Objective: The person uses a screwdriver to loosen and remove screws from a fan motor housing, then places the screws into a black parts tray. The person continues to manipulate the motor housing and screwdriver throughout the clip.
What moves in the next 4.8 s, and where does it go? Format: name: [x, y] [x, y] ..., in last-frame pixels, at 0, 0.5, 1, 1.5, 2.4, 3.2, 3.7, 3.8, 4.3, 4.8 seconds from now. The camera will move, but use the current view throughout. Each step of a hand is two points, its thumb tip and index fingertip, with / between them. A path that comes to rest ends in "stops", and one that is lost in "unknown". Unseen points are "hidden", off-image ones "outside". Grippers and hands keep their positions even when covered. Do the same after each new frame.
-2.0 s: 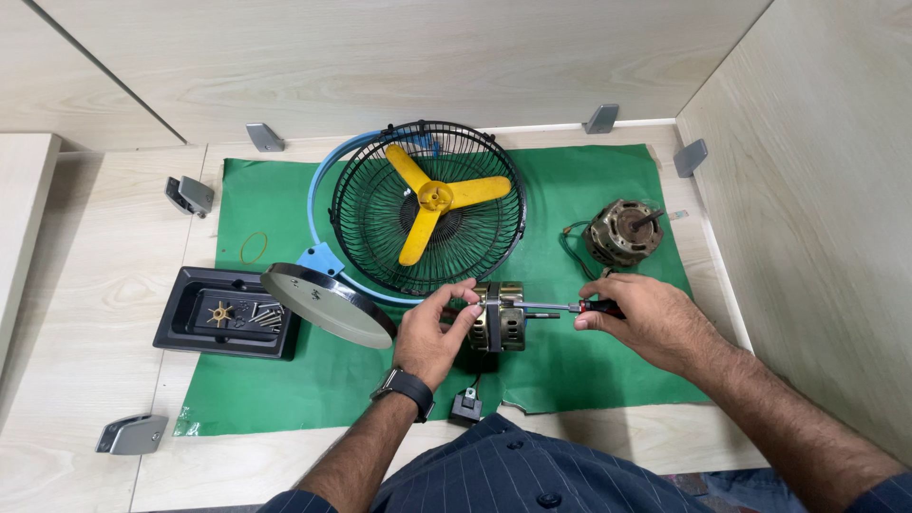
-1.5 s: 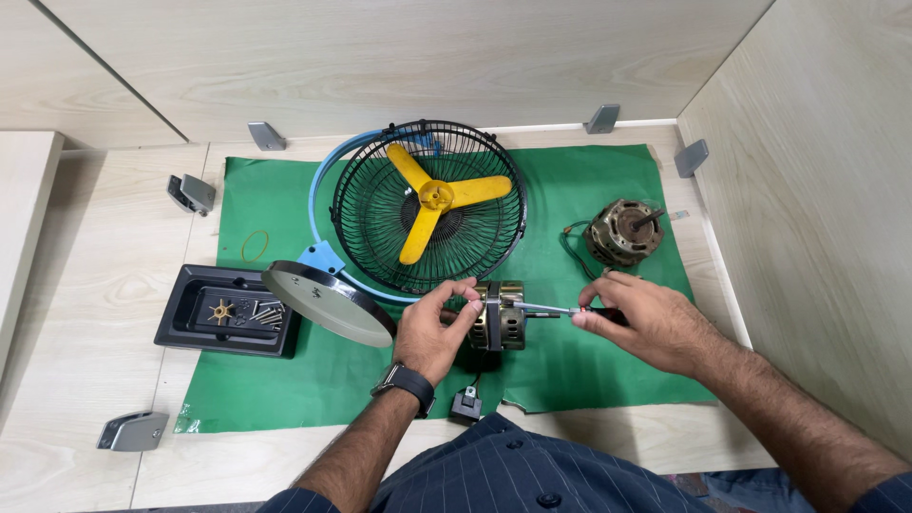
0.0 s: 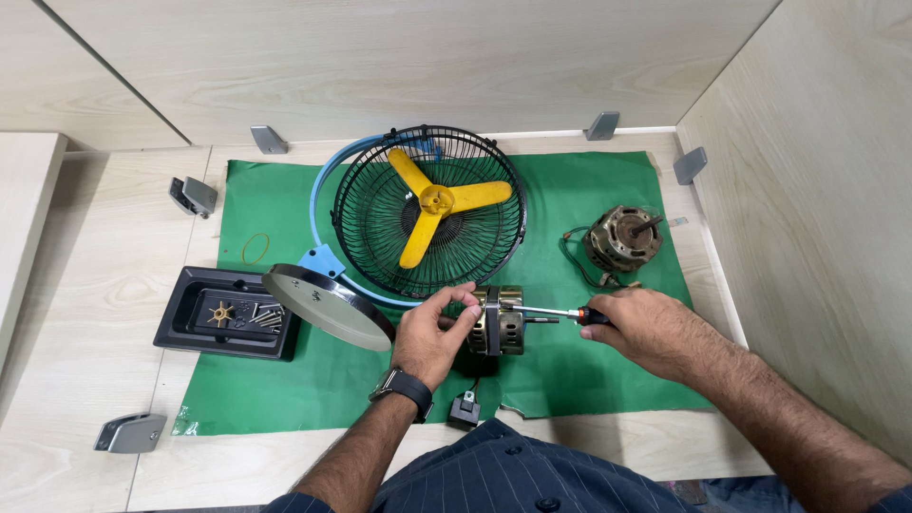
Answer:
red and black screwdriver: [573, 313] [574, 312] [570, 316] [573, 317] [532, 303] [530, 299] [530, 307] stops
left hand: [478, 311]/[473, 305] [480, 311]/[473, 305] [479, 310]/[471, 306] [477, 312]/[471, 301] [492, 311]/[484, 303] [496, 312]/[488, 304] [497, 302]/[490, 299] [502, 317]/[490, 305] [504, 318]/[489, 308] [494, 308]/[486, 307]
right hand: [586, 335]/[604, 322] [579, 309]/[597, 320] [579, 317]/[594, 315] [579, 337]/[595, 316] [529, 323]/[530, 299] [520, 313]/[530, 300] [520, 321]/[526, 304] [522, 322]/[527, 304] [525, 325]/[530, 308] [523, 329]/[529, 317]

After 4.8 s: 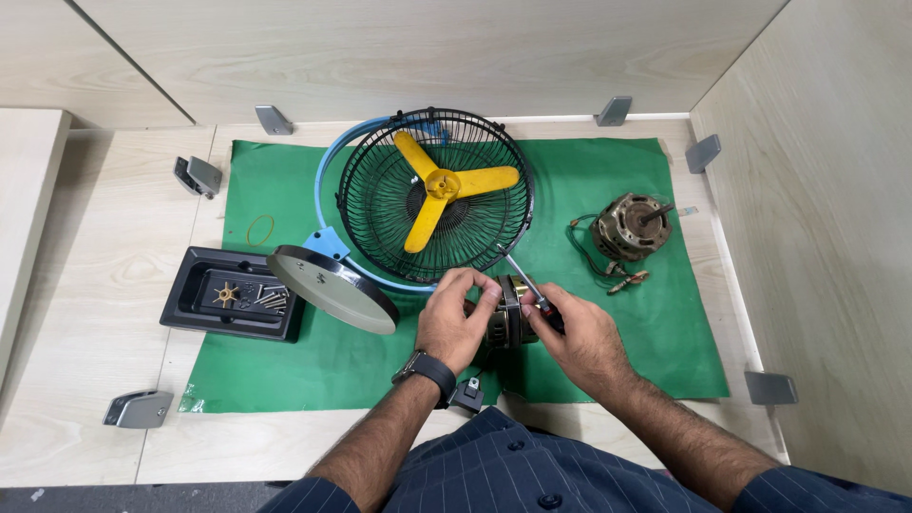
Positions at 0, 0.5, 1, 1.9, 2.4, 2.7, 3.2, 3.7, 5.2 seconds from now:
red and black screwdriver: [537, 292] [537, 297] [534, 295] [529, 301] [525, 304] [529, 301] [531, 301] [531, 303] [567, 296]
left hand: [497, 292]/[489, 292] [502, 306]/[493, 297] [502, 322]/[495, 300] [502, 326]/[494, 310] [498, 306]/[492, 301] [501, 314]/[492, 308] [501, 323]/[496, 311] [493, 306]/[489, 300] [453, 377]/[447, 358]
right hand: [526, 314]/[532, 302] [528, 319]/[535, 306] [528, 319]/[531, 306] [527, 323]/[540, 309] [524, 323]/[536, 307] [527, 322]/[539, 306] [527, 322]/[538, 305] [527, 324]/[538, 305] [550, 315]/[565, 299]

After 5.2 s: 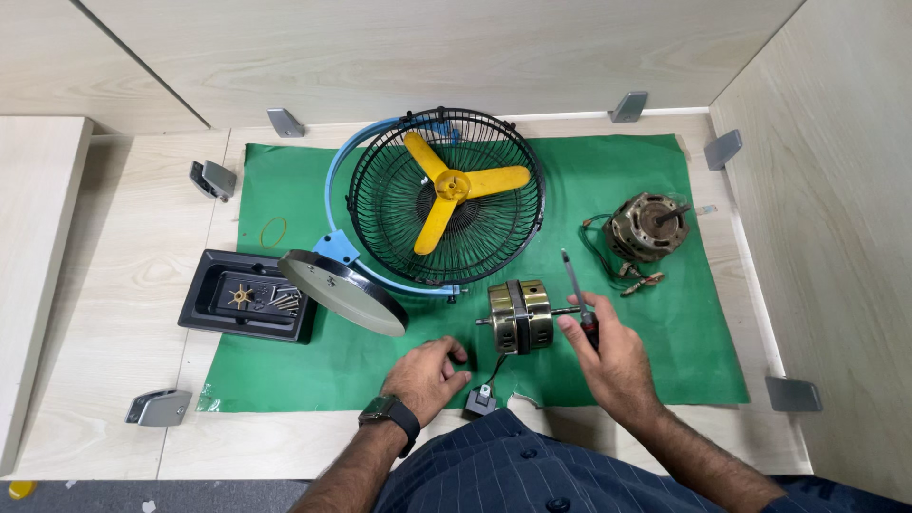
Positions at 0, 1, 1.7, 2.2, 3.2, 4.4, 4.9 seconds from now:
red and black screwdriver: [581, 301] [599, 321] [607, 299] stops
shiny brass fan motor: [520, 316] [521, 309] [518, 308] [535, 316] [580, 309] [546, 314] [526, 316]
small black wired capacitor: [480, 402] [480, 402] [497, 398] [505, 398] [490, 401] stops
left hand: [467, 381]/[460, 362] [506, 328]/[483, 297] [498, 390]/[496, 362] [512, 392]/[511, 366] [501, 342]/[513, 316] [486, 364]/[473, 358] [353, 348]/[339, 346]
right hand: [564, 320]/[579, 302] [590, 342]/[608, 317] [515, 367]/[513, 270] [542, 359]/[545, 287] [583, 350]/[590, 277] [556, 358]/[546, 288] [537, 359]/[526, 288]

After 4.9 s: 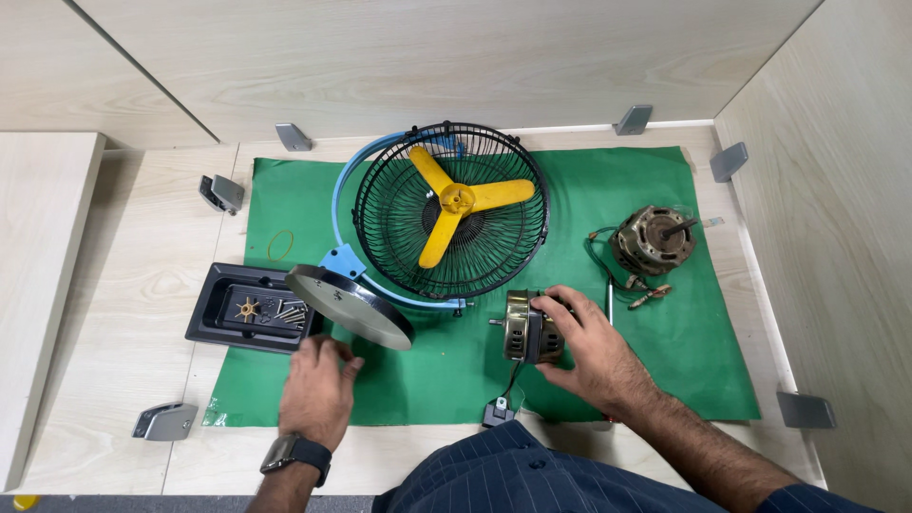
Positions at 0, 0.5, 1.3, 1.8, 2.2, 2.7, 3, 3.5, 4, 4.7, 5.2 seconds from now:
black parts tray: [255, 308] [261, 328] [252, 354] [258, 361] stops
left hand: [361, 358]/[346, 356] [340, 333]/[324, 336] [292, 349]/[285, 361] [303, 358]/[299, 359] [322, 337]/[314, 331] [435, 343]/[411, 317] [459, 341]/[411, 322] [378, 299]/[367, 268] [323, 265]/[287, 231] [531, 324]/[520, 277] [526, 333]/[514, 288]
right hand: [544, 369]/[533, 298] [543, 369]/[533, 296] [545, 364]/[545, 287] [544, 364]/[541, 287] [546, 367]/[537, 290] [538, 372]/[522, 296] [529, 376]/[518, 294] [539, 377]/[530, 302] [538, 377]/[533, 293] [556, 322]/[546, 298] [548, 309]/[545, 291]

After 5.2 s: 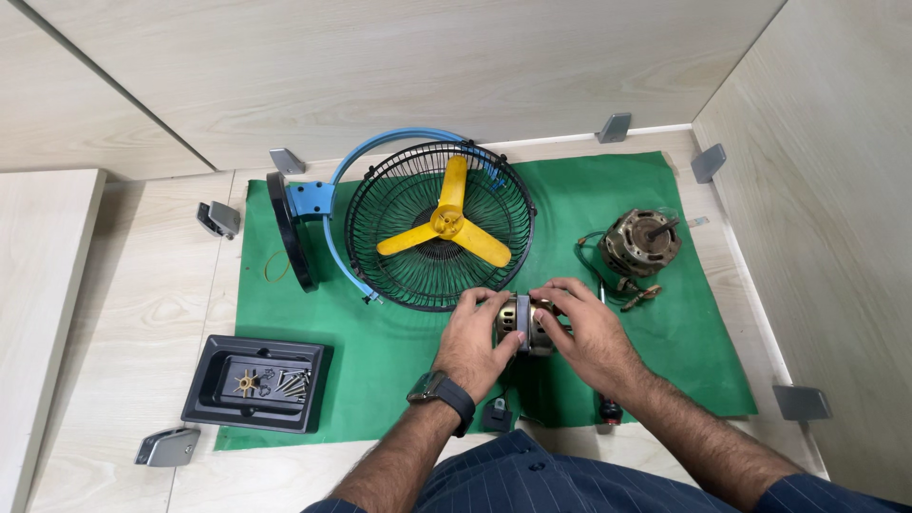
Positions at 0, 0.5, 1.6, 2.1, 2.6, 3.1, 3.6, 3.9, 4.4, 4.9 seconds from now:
shiny brass fan motor: [524, 323] [522, 337] [518, 344] [519, 334] [519, 336] [521, 336] [522, 334] [524, 331] [525, 332] [516, 333]
black parts tray: [258, 383] [258, 383] [258, 383] [258, 383] [258, 383] [292, 366] [359, 352] stops
long motor screw: hidden hidden [504, 329] [434, 320] [283, 360] hidden hidden hidden hidden hidden
left hand: [519, 338]/[504, 295] [518, 366]/[509, 316] [501, 336]/[500, 326] [433, 328]/[437, 317] [293, 371]/[286, 366] [359, 372]/[340, 354] [428, 361]/[408, 340] [433, 335]/[411, 320] [533, 342]/[523, 293] [518, 336]/[512, 291]
right hand: [539, 313]/[535, 296] [536, 323]/[540, 315] [511, 325]/[513, 322] [507, 347]/[506, 324] [508, 352]/[506, 336] [510, 350]/[507, 338] [510, 359]/[508, 339] [516, 359]/[534, 294] [524, 359]/[535, 299] [529, 384]/[529, 293]

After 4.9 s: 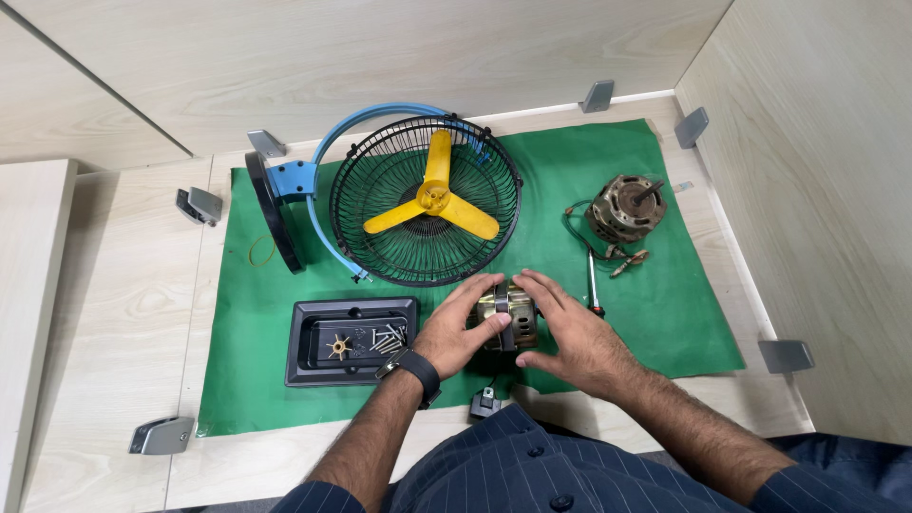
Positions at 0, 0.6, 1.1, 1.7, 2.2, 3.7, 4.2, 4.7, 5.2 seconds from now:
shiny brass fan motor: [506, 316] [509, 316] [517, 309] [511, 293] stops
small black wired capacitor: [484, 403] [484, 403] [489, 395] [482, 389] [477, 357] [486, 346] [500, 349] [501, 361] [498, 367]
left hand: [508, 319]/[500, 275] [512, 331]/[479, 276] [502, 416]/[482, 365] [486, 379]/[487, 365] [469, 337]/[485, 329] [487, 363]/[483, 333] [503, 356]/[489, 332] [497, 376]/[475, 333] [493, 380]/[479, 336]
right hand: [521, 367]/[517, 275] [514, 340]/[538, 276] [521, 319]/[548, 270] [529, 313]/[556, 264] [499, 338]/[503, 322] [504, 335]/[497, 343] [519, 338]/[500, 332] [512, 375]/[498, 342] [510, 382]/[495, 353]

